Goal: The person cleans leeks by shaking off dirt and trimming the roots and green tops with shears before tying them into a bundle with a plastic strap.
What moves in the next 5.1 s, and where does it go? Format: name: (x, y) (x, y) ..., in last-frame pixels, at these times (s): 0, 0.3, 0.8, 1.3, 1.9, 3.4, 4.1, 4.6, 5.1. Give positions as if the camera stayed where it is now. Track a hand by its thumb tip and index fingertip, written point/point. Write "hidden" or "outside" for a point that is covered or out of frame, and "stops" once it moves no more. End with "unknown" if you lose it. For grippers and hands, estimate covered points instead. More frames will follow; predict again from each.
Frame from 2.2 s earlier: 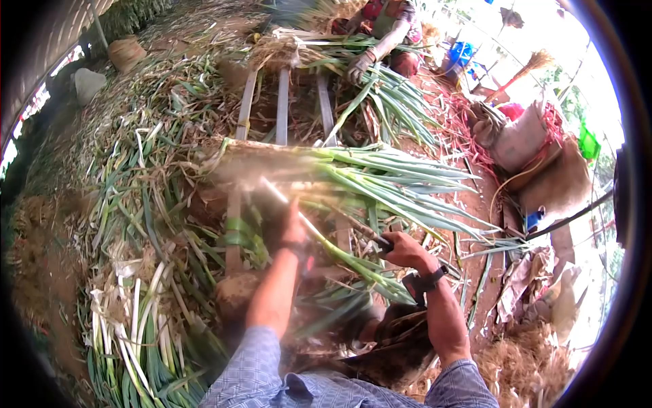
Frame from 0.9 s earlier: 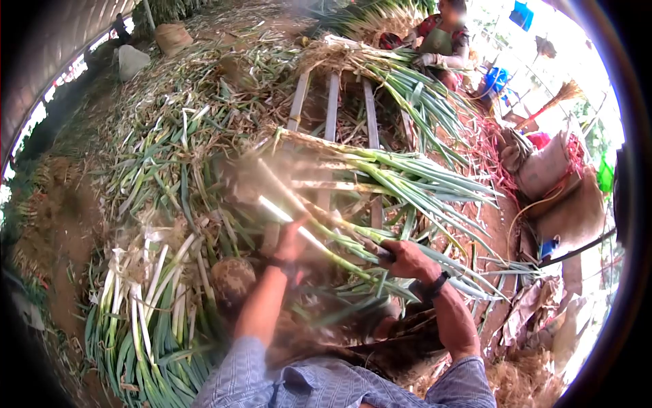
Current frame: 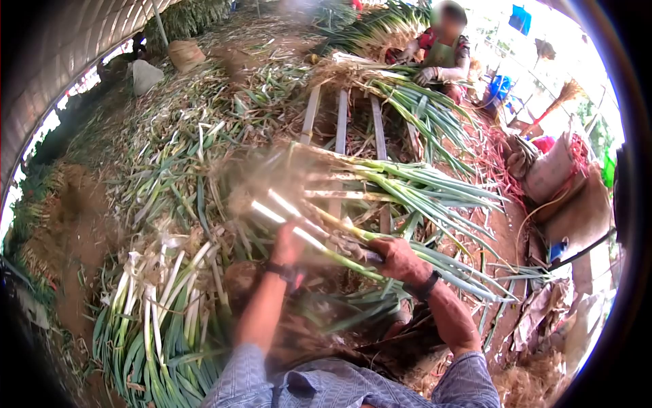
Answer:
dark-handled metal trimming tool: (361, 253) (359, 253) (360, 259) (376, 266) (355, 242) (386, 247) (359, 224) (362, 221) (356, 229)
small bunch of peeled leeks: (332, 253) (331, 253) (326, 248) (325, 251) (319, 250) (316, 252) (319, 246) stops
single long leek: (371, 236) (371, 236) (371, 236) (371, 236) (371, 236) (371, 236) (371, 236) (363, 244) (361, 254)
left hand: (298, 219)/(307, 215) (295, 214)/(304, 218) (286, 207)/(293, 215) (270, 211)/(286, 208) (293, 218)/(298, 220) (311, 207)/(312, 212) (313, 207)/(316, 209) (306, 204)/(312, 210) (303, 214)/(312, 217)
right hand: (371, 256)/(362, 243) (368, 257)/(358, 242) (374, 267)/(371, 260) (391, 275)/(383, 263) (377, 261)/(375, 253) (404, 262)/(400, 255) (376, 238)/(371, 233) (370, 230)/(367, 223) (368, 236)/(360, 228)

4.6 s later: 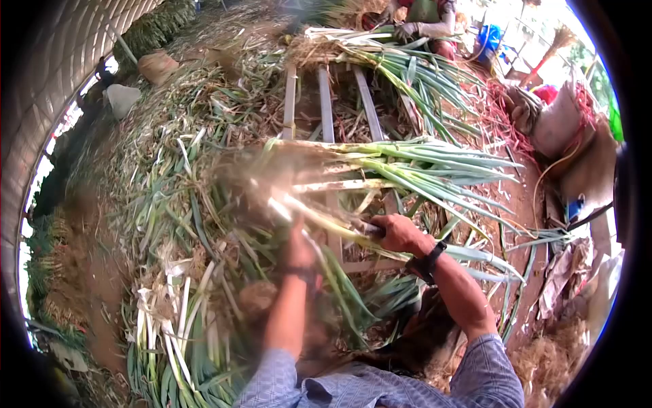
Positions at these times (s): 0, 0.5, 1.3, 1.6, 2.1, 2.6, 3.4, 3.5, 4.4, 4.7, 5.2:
dark-handled metal trimming tool: (363, 226) (357, 239) (407, 267) (399, 259) (390, 256) (400, 239) (430, 233) (434, 237) (410, 249) (411, 244) (390, 239)
small bunch of peeled leeks: (321, 255) (320, 258) (318, 266) (280, 255) (69, 309) hidden hidden hidden hidden hidden hidden
single long leek: (371, 243) (370, 254) (365, 250) (340, 247) (348, 266) stops
large bunch of leafy leeks: (379, 160) (379, 160) (379, 160) (379, 160) (379, 160) (379, 160) (393, 185) (391, 210) (373, 223) (369, 221) (371, 237)
left hand: (298, 215)/(306, 217) (296, 226)/(308, 226) (298, 227)/(307, 235) (256, 221)/(261, 224) (36, 250)/(34, 239) (244, 250)/(242, 242) (396, 179)/(381, 169) (401, 210)/(390, 198) (335, 224)/(336, 214) (331, 210)/(337, 211) (337, 224)/(345, 220)
right hand: (374, 236)/(369, 228) (372, 246)/(362, 237) (420, 280)/(420, 269) (415, 278)/(416, 263) (405, 274)/(407, 263) (418, 256)/(417, 249) (449, 251)/(450, 246) (451, 257)/(451, 250) (425, 266)/(422, 256) (423, 261)/(424, 252) (408, 258)/(410, 251)

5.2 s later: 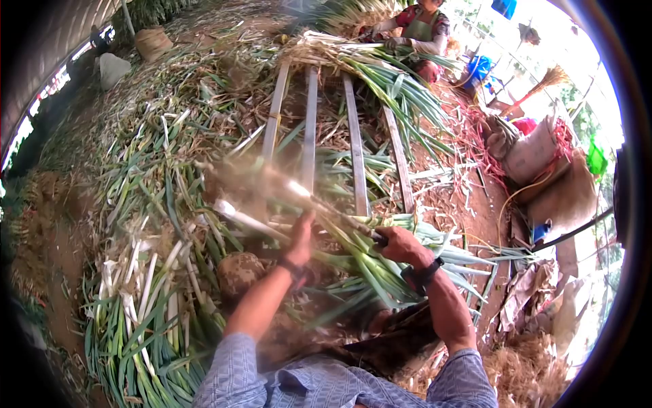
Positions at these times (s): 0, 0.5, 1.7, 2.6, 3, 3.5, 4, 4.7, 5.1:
dark-handled metal trimming tool: (361, 227) (381, 245) (342, 216) (332, 217) (375, 240) (371, 235) (355, 213) (367, 212) (361, 212)
large bunch of leafy leeks: (340, 231) (325, 224) (332, 229) (328, 230) (312, 212) (343, 230) (351, 239) (347, 249) (336, 253)
left hand: (312, 209)/(319, 208) (290, 193)/(298, 194) (306, 206)/(317, 210) (305, 206)/(316, 207) (266, 181)/(278, 181) (304, 204)/(319, 203) (328, 217)/(334, 218) (299, 182)/(307, 183) (276, 191)/(288, 192)
right hand: (377, 246)/(379, 241) (397, 261)/(397, 252) (353, 226)/(352, 220) (342, 227)/(343, 222) (390, 253)/(386, 247) (380, 250)/(381, 242) (355, 234)/(359, 223) (368, 232)/(373, 223) (361, 223)/(370, 226)

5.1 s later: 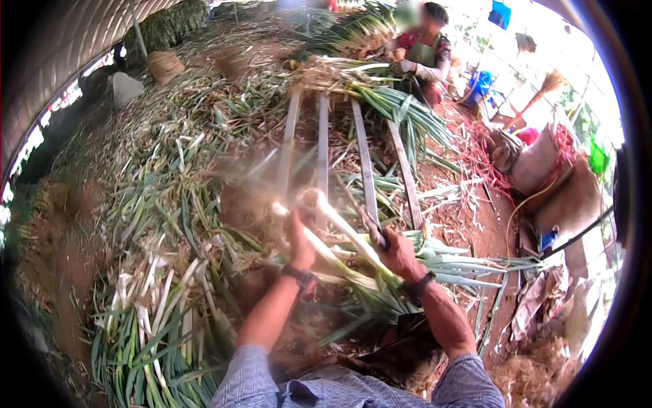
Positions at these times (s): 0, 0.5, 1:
dark-handled metal trimming tool: (373, 228) (350, 252) (373, 266)
left hand: (295, 210)/(305, 212) (279, 213)/(303, 209) (302, 224)/(316, 222)
right hand: (373, 238)/(381, 241) (355, 264)/(362, 254) (385, 275)/(390, 270)

